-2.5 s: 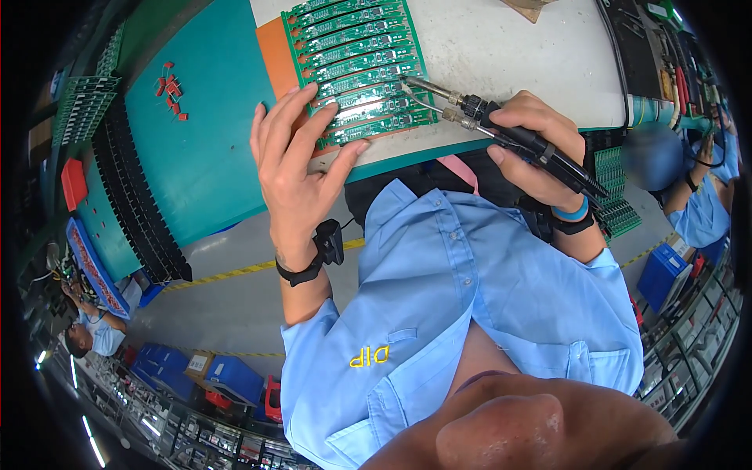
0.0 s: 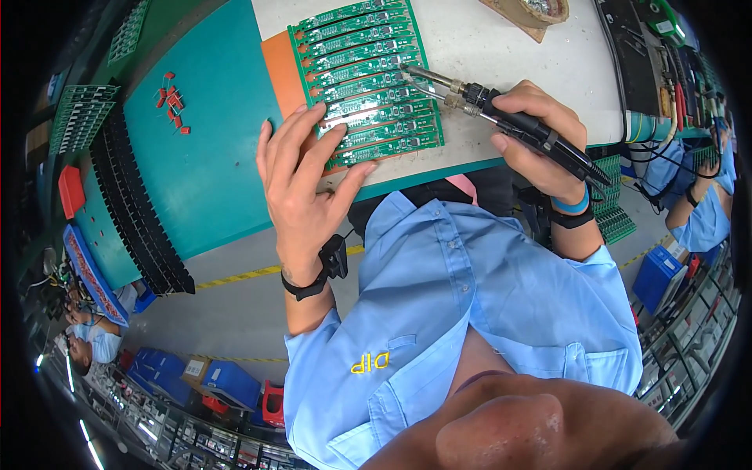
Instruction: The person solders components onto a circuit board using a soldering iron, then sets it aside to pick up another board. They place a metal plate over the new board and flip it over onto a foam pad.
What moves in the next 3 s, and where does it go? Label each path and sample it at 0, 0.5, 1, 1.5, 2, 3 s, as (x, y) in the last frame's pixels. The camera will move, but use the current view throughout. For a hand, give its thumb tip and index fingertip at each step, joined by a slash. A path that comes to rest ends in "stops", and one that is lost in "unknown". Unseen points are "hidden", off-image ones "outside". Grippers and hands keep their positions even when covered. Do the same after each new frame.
black soldering iron: (512, 121) (512, 119) (578, 71) (512, 126) (535, 102) (570, 67)
right hand: (494, 140)/(495, 101) (493, 139)/(494, 101) (556, 89)/(577, 58) (493, 141)/(492, 105) unknown

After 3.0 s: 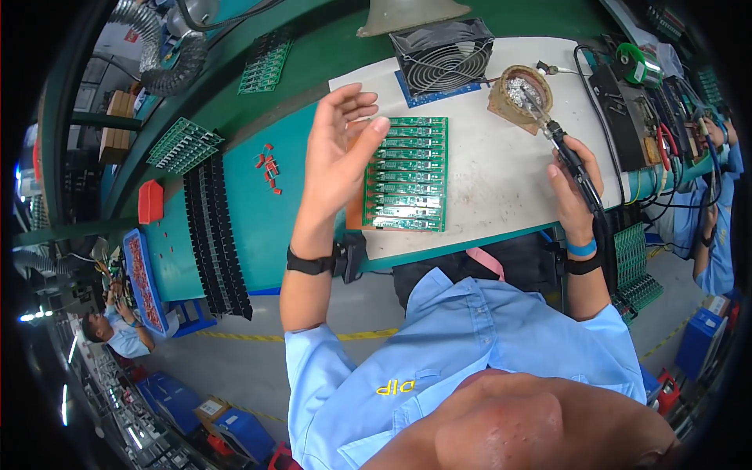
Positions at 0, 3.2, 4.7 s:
black soldering iron: (564, 150) (508, 188) (566, 162)
right hand: (550, 167)/(564, 137) (495, 203)/(490, 173) (543, 175)/(560, 143)

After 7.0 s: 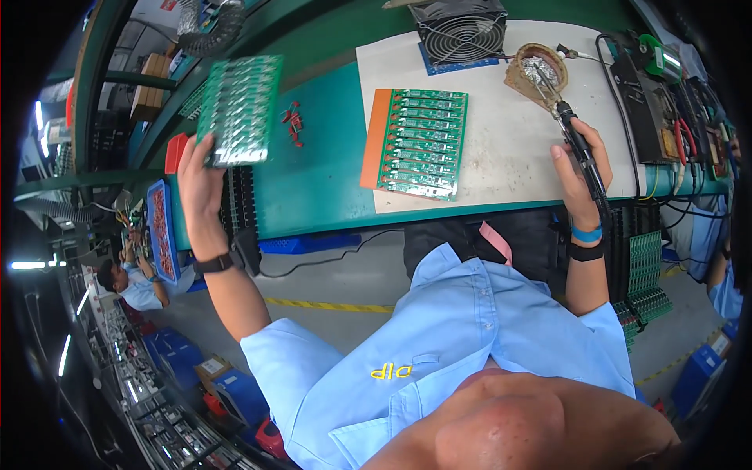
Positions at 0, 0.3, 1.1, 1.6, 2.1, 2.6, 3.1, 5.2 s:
black soldering iron: (576, 139) (578, 136) (579, 135) (579, 134) (579, 140) (564, 159) (525, 168) (528, 144)
green circuit board panel: (241, 110) (195, 171) (217, 148) (217, 135) (224, 136) stops
left hand: (205, 137)/(209, 128) (178, 196)/(184, 185) (189, 148)/(196, 151) (196, 148)/(202, 151) (383, 110)/(382, 79) (416, 135)/(423, 99) (422, 130)/(432, 104) (427, 134)/(435, 108)
right hand: (554, 148)/(570, 119) (559, 146)/(575, 118) (560, 146)/(577, 118) (560, 147)/(576, 119) (558, 148)/(574, 119) (547, 177)/(566, 141) (511, 184)/(512, 151) (512, 161)/(512, 128)

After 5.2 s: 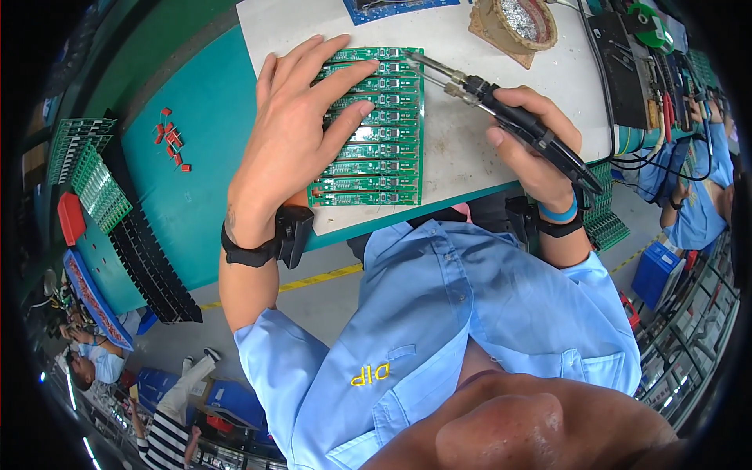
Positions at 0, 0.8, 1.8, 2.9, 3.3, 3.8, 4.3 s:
black soldering iron: (510, 116) (572, 96) (563, 81) (562, 81) (562, 82) (561, 85) (581, 99)
green circuit board panel: (369, 126) (355, 125) (103, 180) (96, 166) (101, 173) (98, 186) (92, 206)
left hand: (361, 108)/(369, 70) (312, 77)/(291, 47) (95, 151)/(73, 161) (53, 202)/(67, 186) (59, 202)/(68, 189) (54, 221)/(63, 204) (166, 183)/(144, 166)
right hand: (487, 136)/(489, 95) (546, 100)/(572, 69) (540, 92)/(557, 61) (538, 87)/(555, 58) (538, 88)/(556, 60) (536, 89)/(555, 61) (569, 86)/(581, 64)

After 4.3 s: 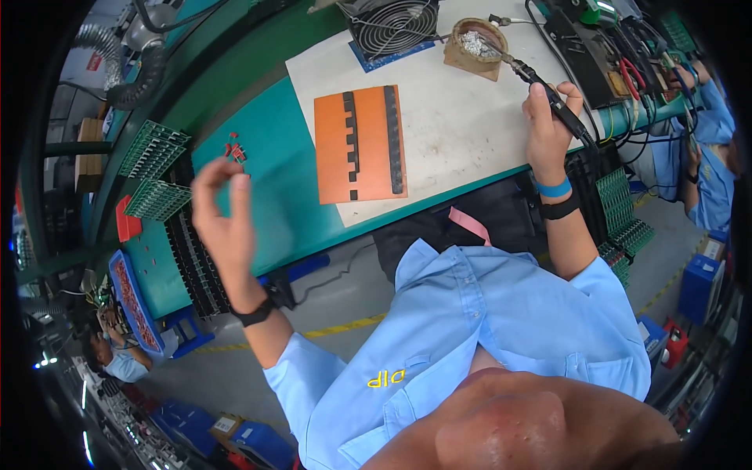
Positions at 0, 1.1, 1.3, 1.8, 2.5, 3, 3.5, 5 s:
black soldering iron: (545, 93) (502, 66) stops
green circuit board panel with red capacitors: hidden (613, 274) (613, 274) (604, 279) (646, 228) (638, 234) (445, 265) (420, 285)
left hand: (235, 176)/(220, 162) (342, 188)/(309, 163) (334, 183)/(301, 164) (336, 183)/(298, 164) (340, 180)/(299, 163) (347, 213)/(320, 179) (352, 196)/(419, 203) (396, 234)/(459, 252)
right hand: (535, 87)/(543, 68) (588, 188)/(587, 172) (623, 245)/(625, 250) (600, 269)/(598, 282) (634, 237)/(626, 236) (627, 233)/(617, 235) (483, 234)/(493, 226) (463, 239)/(461, 213)

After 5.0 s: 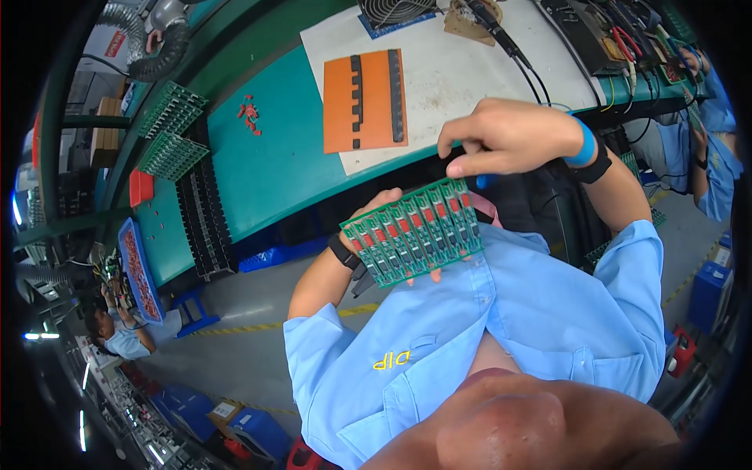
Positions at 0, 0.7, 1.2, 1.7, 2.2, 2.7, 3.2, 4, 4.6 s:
green circuit board panel with red capacitors: (414, 233) (310, 245) (302, 205) (321, 189) (338, 176) (343, 173) (353, 163) (377, 151) (407, 103)
orange and metal plate with foam strips: (364, 101) (367, 106) (411, 118) (422, 96) (381, 140) (391, 133) (395, 128) (418, 112) (428, 114)
left hand: (392, 184)/(457, 211) (253, 278)/(303, 191) (261, 251)/(284, 149) (285, 226)/(321, 126) (309, 200)/(334, 132) (328, 182)/(360, 120) (341, 172)/(377, 110) (402, 176)/(357, 139) (411, 126)/(376, 112)
right hand: (455, 179)/(455, 160) (411, 129)/(390, 110) (448, 140)/(425, 114) (458, 92)/(439, 64) (409, 145)/(401, 94) (410, 140)/(403, 93) (419, 131)/(411, 90) (440, 123)/(437, 73) (461, 120)/(468, 95)

